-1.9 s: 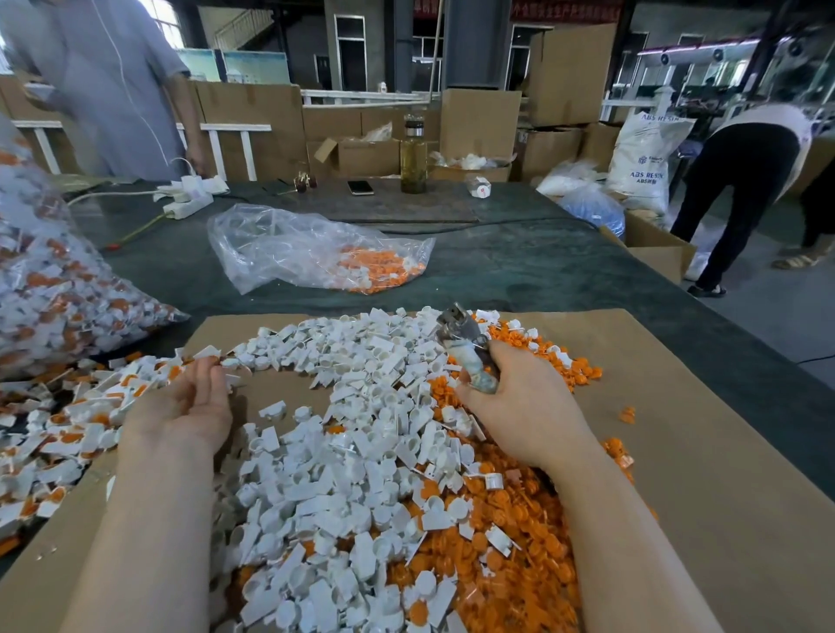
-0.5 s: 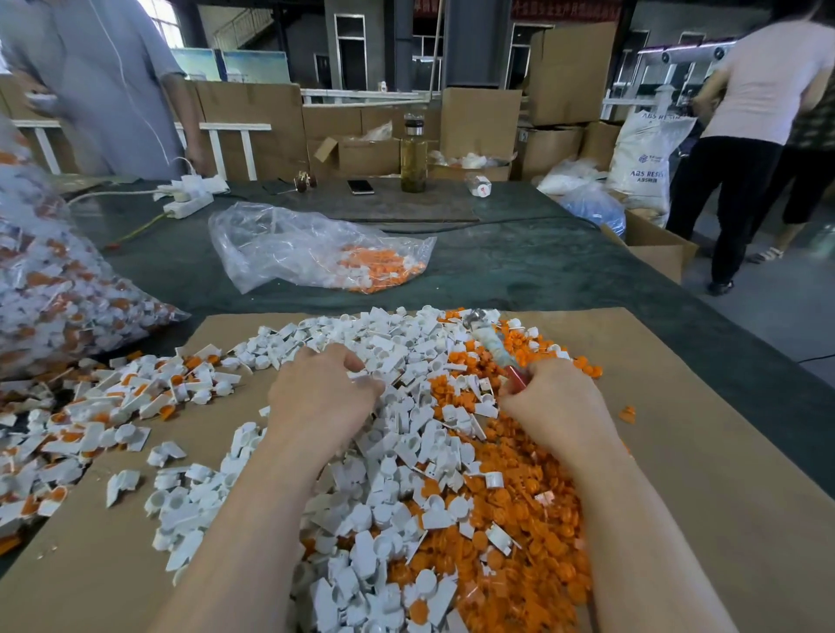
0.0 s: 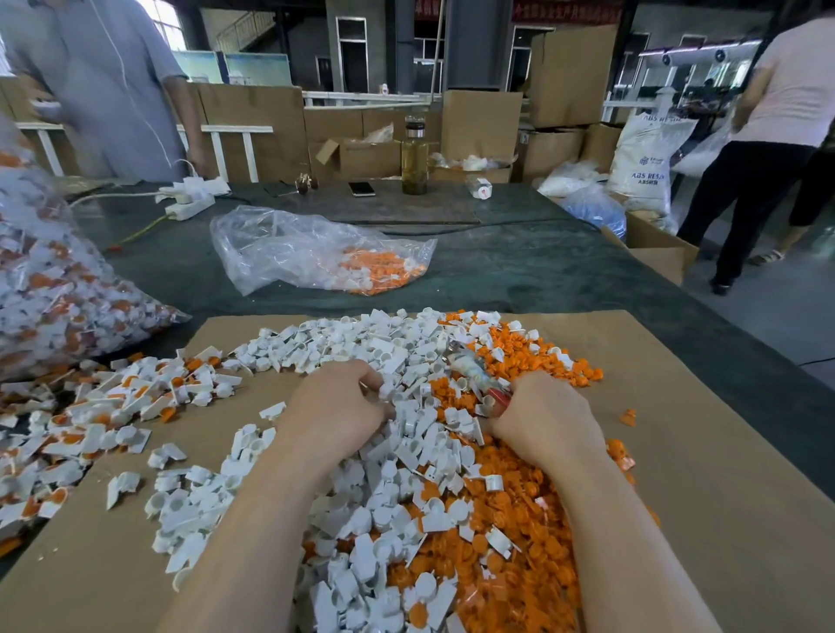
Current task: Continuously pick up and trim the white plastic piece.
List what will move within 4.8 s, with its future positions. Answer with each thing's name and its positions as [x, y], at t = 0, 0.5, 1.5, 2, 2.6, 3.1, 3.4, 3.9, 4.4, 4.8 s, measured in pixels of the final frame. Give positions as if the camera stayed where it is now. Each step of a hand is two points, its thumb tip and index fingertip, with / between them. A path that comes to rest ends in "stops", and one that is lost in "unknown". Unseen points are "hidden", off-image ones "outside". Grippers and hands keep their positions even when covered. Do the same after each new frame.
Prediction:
red-handled pliers wrapped in tape: [475, 375] [473, 342] [462, 306] [463, 298] [459, 302] [452, 303] [441, 307] [444, 338] [431, 352] [424, 356]
small white plastic piece: hidden [395, 397] [417, 335] [409, 347] [423, 340] [428, 344] [423, 342] [386, 319] [373, 312] [363, 318]
small orange plastic cap: hidden hidden hidden [434, 341] [440, 337] [440, 342] [436, 344] [399, 319] [385, 312] [374, 316]
left hand: [387, 400]/[387, 385] [404, 405]/[405, 380] [420, 346]/[418, 342] [409, 349]/[392, 352] [433, 348]/[426, 347] [433, 349]/[435, 350] [434, 336]/[423, 351] [393, 319]/[393, 325] [377, 316]/[381, 318] [367, 320]/[369, 323]
right hand: [490, 409]/[509, 411] [468, 377]/[474, 383] [440, 349]/[443, 350] [435, 340]/[443, 348] [440, 335]/[453, 333] [438, 339]/[448, 340] [442, 350]/[441, 345] [439, 395]/[442, 388] [447, 406]/[428, 404] [435, 395]/[436, 405]

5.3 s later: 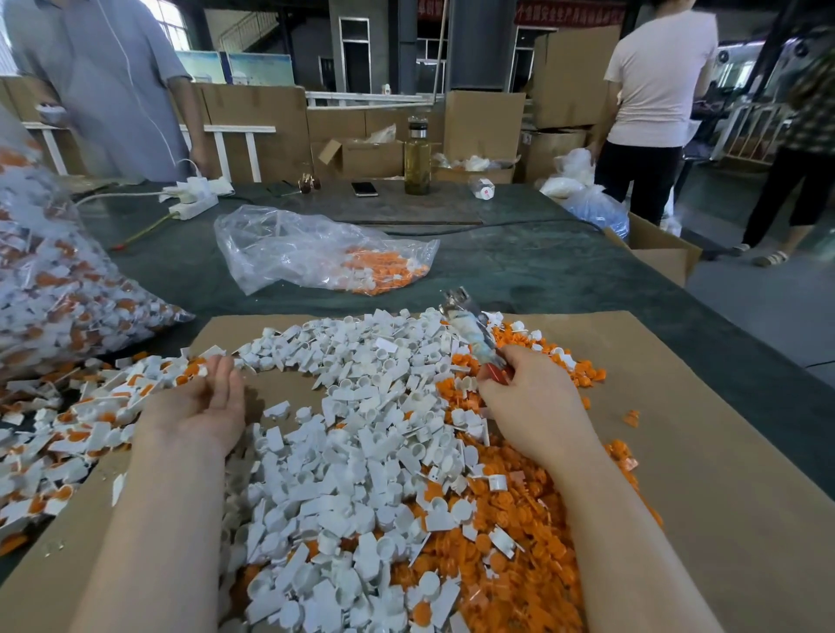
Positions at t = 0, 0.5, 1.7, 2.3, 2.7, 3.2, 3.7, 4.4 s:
red-handled pliers wrapped in tape: [478, 337] [501, 342] [458, 366] [477, 310] [464, 304] [467, 305] [467, 305] [462, 314]
small white plastic piece: hidden hidden [361, 339] [386, 354] [414, 350] [428, 341] [436, 339] [415, 337]
small orange plastic cap: hidden hidden hidden [459, 360] [443, 351] [445, 339] [449, 340] [428, 338]
left hand: [199, 376]/[212, 362] [290, 380]/[286, 369] [364, 338]/[367, 337] [374, 325]/[391, 338] [422, 341]/[407, 348] [442, 351]/[431, 343] [446, 346]/[443, 333] [424, 338]/[418, 333]
right hand: [480, 370]/[486, 384] [506, 374]/[511, 393] [463, 392]/[478, 389] [463, 354]/[469, 357] [442, 348]/[450, 348] [447, 340]/[461, 334] [448, 343]/[461, 338] [448, 368]/[444, 360]

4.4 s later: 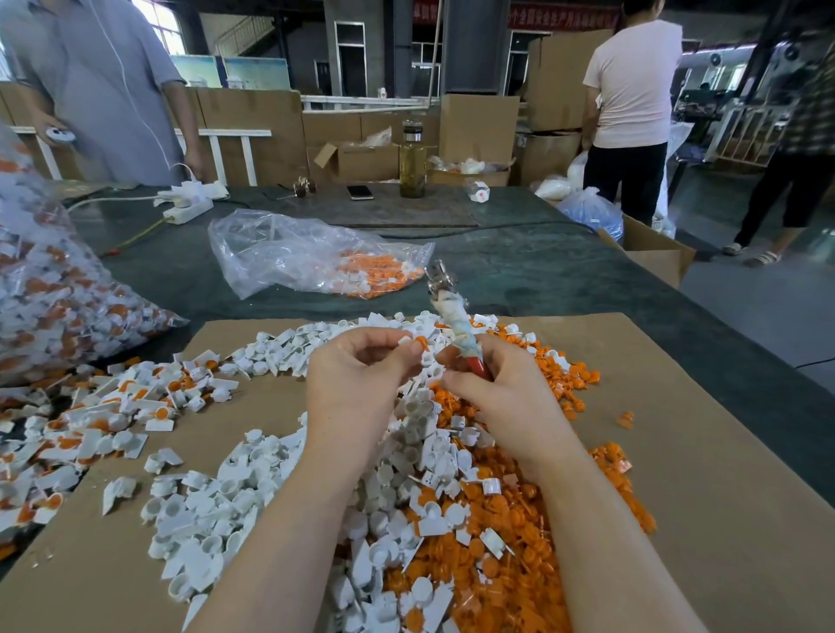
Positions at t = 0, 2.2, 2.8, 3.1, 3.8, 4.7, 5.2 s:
red-handled pliers wrapped in tape: [455, 317] [459, 365] [448, 374] [468, 341] [481, 313] [472, 308] [473, 307]
small white plastic piece: hidden hidden hidden hidden [385, 338] [424, 341] [431, 340]
small orange plastic cap: hidden hidden hidden hidden [454, 361] [442, 341] [445, 341]
left hand: [417, 342]/[411, 337] [271, 345]/[276, 340] [357, 385]/[353, 378] [365, 387]/[358, 377] [398, 342]/[394, 323] [440, 350]/[428, 347] [439, 346]/[431, 340]
right hand: [441, 372]/[437, 364] [475, 391]/[482, 401] [468, 400]/[481, 405] [460, 374]/[474, 373] [456, 356]/[463, 353] [445, 340]/[457, 347] [444, 340]/[460, 356]

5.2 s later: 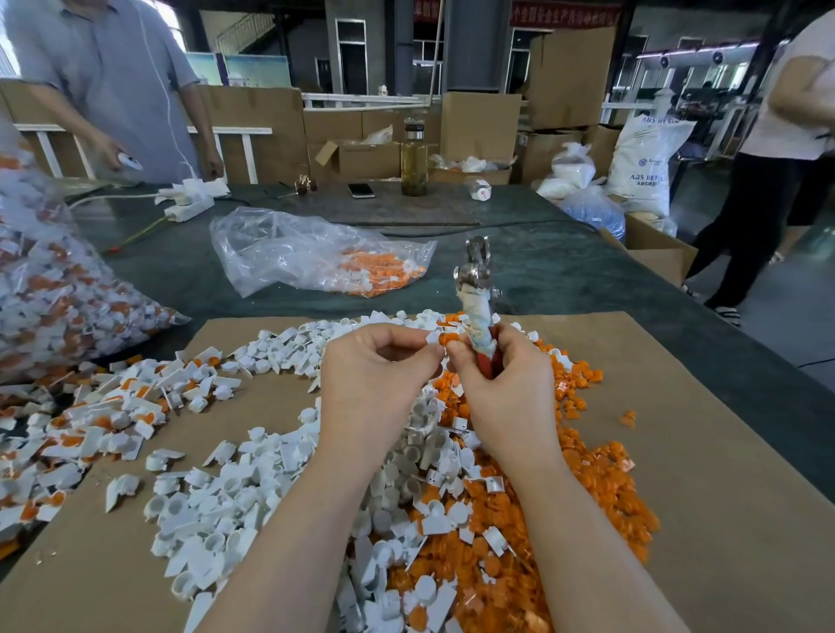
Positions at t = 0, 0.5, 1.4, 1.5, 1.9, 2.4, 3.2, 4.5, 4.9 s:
red-handled pliers wrapped in tape: [476, 305] [462, 306] [448, 349] [443, 355] [437, 358] [448, 349] [460, 361] [475, 317] [472, 308]
small white plastic piece: [433, 338] [434, 339] [384, 324] [383, 322] [380, 321] [303, 332] hidden hidden hidden
small orange plastic cap: [447, 339] [446, 341] [398, 324] [396, 322] [393, 321] [292, 327] hidden hidden hidden
left hand: [442, 345]/[434, 338] [440, 345]/[438, 343] [392, 325]/[389, 325] [389, 325]/[387, 323] [389, 324]/[389, 323] [300, 337]/[307, 334] [242, 341]/[247, 339] [400, 364]/[402, 352] [413, 340]/[407, 352]
right hand: [447, 338]/[462, 354] [441, 342]/[452, 350] [441, 407]/[443, 393] [439, 413]/[440, 400] [453, 414]/[433, 413] [448, 385]/[455, 388] [465, 388]/[478, 397] [447, 358]/[451, 356] [437, 354]/[449, 343]

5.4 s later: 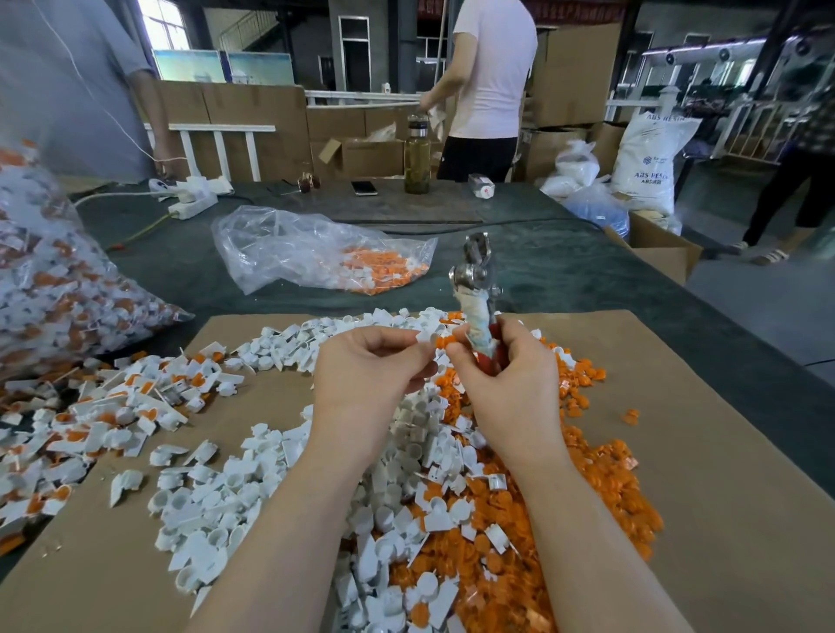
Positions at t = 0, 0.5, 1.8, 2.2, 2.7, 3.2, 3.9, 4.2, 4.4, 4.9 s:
red-handled pliers wrapped in tape: [475, 304] [475, 306] [461, 323] [444, 351] [436, 355] [469, 333] [510, 328] [484, 351] [468, 365] [461, 378]
small white plastic piece: [424, 338] [432, 340] [406, 326] [387, 315] [381, 316] [263, 337] hidden hidden hidden hidden
small orange plastic cap: [444, 342] [448, 340] [419, 326] [400, 315] [394, 315] [253, 337] hidden hidden hidden hidden
left hand: [431, 344]/[423, 340] [441, 344]/[433, 342] [412, 326]/[410, 328] [395, 320]/[395, 320] [387, 320]/[389, 320] [265, 343]/[273, 337] [268, 335]/[265, 328] [348, 369]/[349, 366] [328, 369]/[335, 364] [357, 390]/[344, 389]
right hand: [447, 339]/[460, 331] [448, 340]/[463, 334] [445, 378]/[439, 365] [434, 409]/[436, 396] [449, 408]/[431, 412] [469, 373]/[472, 376] [506, 362]/[509, 379] [495, 386]/[502, 401] [486, 397]/[490, 398] [478, 403]/[486, 403]

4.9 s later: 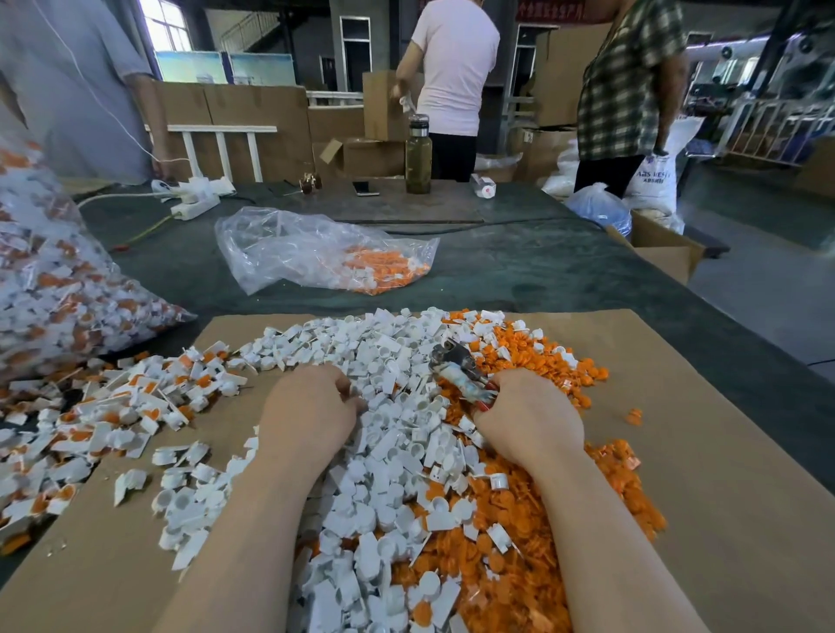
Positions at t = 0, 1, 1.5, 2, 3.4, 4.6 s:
red-handled pliers wrapped in tape: [463, 377] [483, 319] [481, 304] [473, 311] [466, 308] [441, 359]
small white plastic piece: hidden [371, 369] [412, 346] [431, 340] [426, 340] [385, 322]
small orange plastic cap: hidden hidden [450, 342] [445, 344] [437, 342] [398, 322]
left hand: [359, 390]/[346, 388] [376, 361]/[356, 356] [425, 356]/[411, 336] [442, 355]/[434, 333] [439, 343]/[431, 333] [396, 330]/[392, 316]
right hand: [481, 402]/[488, 403] [471, 352]/[478, 355] [454, 342]/[463, 337] [447, 345]/[457, 337] [442, 341]/[454, 357] [434, 410]/[437, 409]

